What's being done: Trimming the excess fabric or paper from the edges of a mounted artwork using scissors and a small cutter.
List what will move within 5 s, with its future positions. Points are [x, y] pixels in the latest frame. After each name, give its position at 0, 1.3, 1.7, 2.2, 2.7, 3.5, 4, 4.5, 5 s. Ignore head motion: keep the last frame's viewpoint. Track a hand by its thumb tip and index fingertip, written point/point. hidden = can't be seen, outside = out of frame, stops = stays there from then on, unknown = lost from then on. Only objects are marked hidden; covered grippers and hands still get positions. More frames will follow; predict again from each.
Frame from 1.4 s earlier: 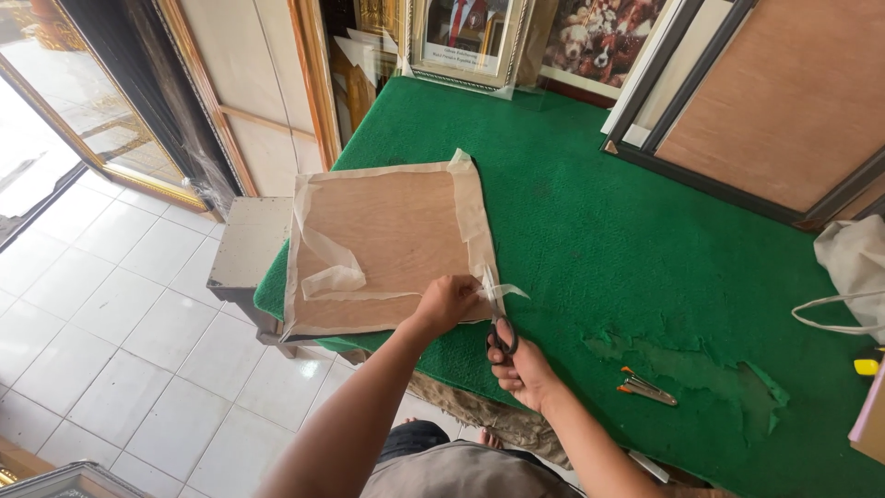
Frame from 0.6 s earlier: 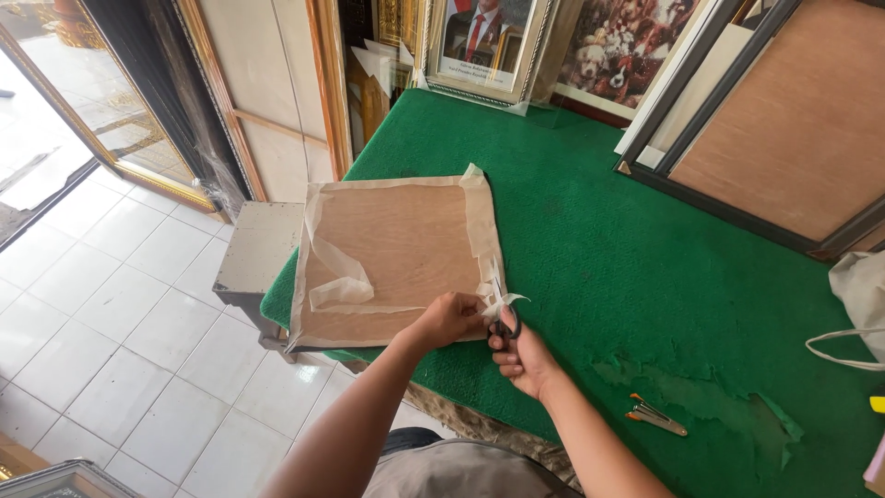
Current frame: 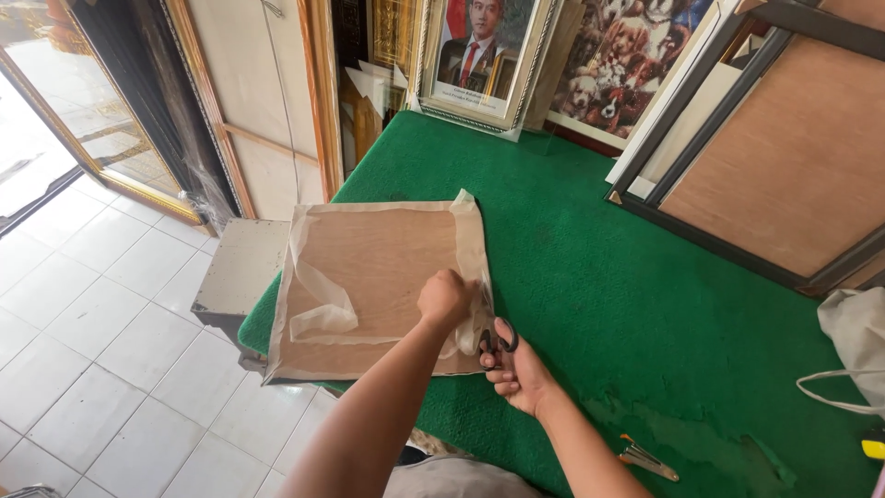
black-handled scissors: [494, 329] [484, 264] [481, 249] [487, 237] [483, 224] [479, 231] [481, 235] [479, 237] [477, 230]
left hand: [474, 282]/[463, 298] [466, 281]/[463, 294] [469, 285]/[464, 296] [459, 218]/[439, 209] [452, 199]/[449, 201] [447, 194]/[450, 201] [446, 190]/[448, 195] [443, 186]/[443, 192] [442, 183]/[444, 188]
right hand: [496, 319]/[487, 348] [483, 246]/[474, 275] [481, 235]/[474, 258] [494, 224]/[480, 254] [493, 210]/[474, 239] [489, 222]/[471, 243] [497, 229]/[474, 248] [496, 232]/[473, 251] [489, 222]/[468, 242]

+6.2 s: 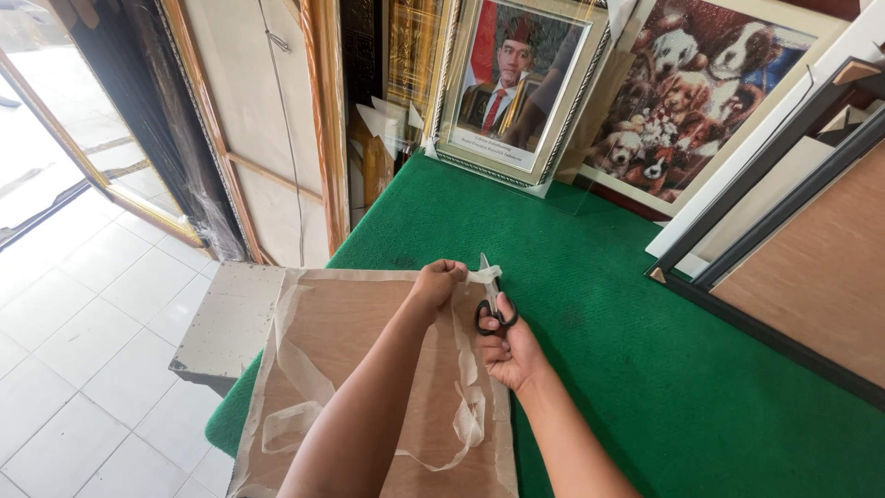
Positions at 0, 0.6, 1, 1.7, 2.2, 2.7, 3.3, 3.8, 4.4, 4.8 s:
square plywood board with fabric edges: [371, 378] [371, 378] [371, 378] [384, 388] [404, 397] [427, 410] [433, 406] [430, 411] stops
black-handled scissors: [492, 300] [564, 349] [552, 362] [572, 370] stops
wide sheer fabric strip: [297, 407] [297, 407] [281, 384] [144, 495] outside stops
thin sheer fabric strip: [467, 418] [466, 393] [356, 354] [244, 474] outside stops
left hand: [464, 271]/[467, 273] [434, 444]/[424, 439] [292, 432]/[290, 409] [188, 484]/[199, 478] outside outside outside outside outside outside
right hand: [500, 291]/[485, 310] [564, 383]/[597, 366] [543, 404]/[546, 377] [227, 476]/[246, 448] outside outside outside outside outside outside

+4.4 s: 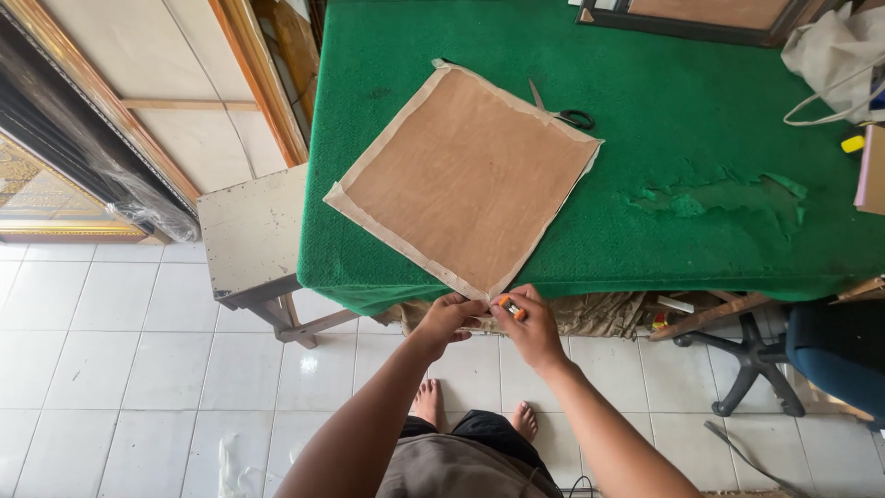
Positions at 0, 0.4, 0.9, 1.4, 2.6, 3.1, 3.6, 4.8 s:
square plywood board with fabric edges: [466, 180] [466, 181] [462, 183] [464, 182] [462, 180] [457, 193] [457, 207] [451, 206]
small orange and metal stapler: [512, 307] [521, 298] [498, 334] [489, 320] [515, 337] [516, 311] [476, 308] [430, 314]
left hand: [487, 310]/[481, 309] [487, 303]/[479, 313] [482, 299]/[473, 316] [488, 300]/[479, 310] [457, 273]/[478, 304] [445, 323]/[443, 332] [433, 320]/[428, 312] [435, 283]/[433, 312]
right hand: [494, 307]/[493, 302] [493, 300]/[520, 284] [506, 314]/[493, 323] [488, 294]/[482, 309] [521, 294]/[502, 322] [494, 290]/[500, 291] [451, 292]/[463, 309] [431, 285]/[432, 308]

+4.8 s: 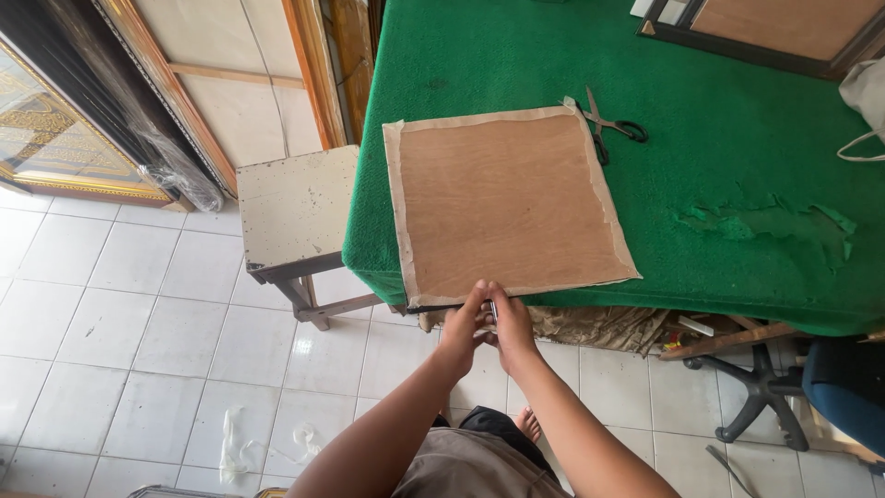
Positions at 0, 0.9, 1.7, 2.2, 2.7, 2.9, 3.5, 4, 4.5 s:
square plywood board with fabric edges: [503, 205] [507, 206] [505, 205] [493, 209] [491, 210] [492, 209] [489, 207] [489, 205] [459, 194]
small orange and metal stapler: [492, 310] [493, 310] [523, 304] [561, 317] [550, 330] [551, 325] [572, 328] [589, 330] [570, 323]
left hand: [490, 280]/[476, 308] [484, 279]/[487, 294] [486, 283]/[469, 299] [504, 309]/[490, 309] [538, 292]/[526, 313] [540, 292]/[530, 313] [539, 290]/[528, 309] [541, 284]/[538, 297] [527, 324]/[525, 312]
right hand: [488, 281]/[483, 304] [492, 280]/[490, 302] [505, 289]/[507, 310] [534, 289]/[543, 305] [553, 298]/[548, 310] [556, 299]/[543, 306] [560, 288]/[549, 299] [560, 321]/[568, 322] [545, 323]/[552, 308]

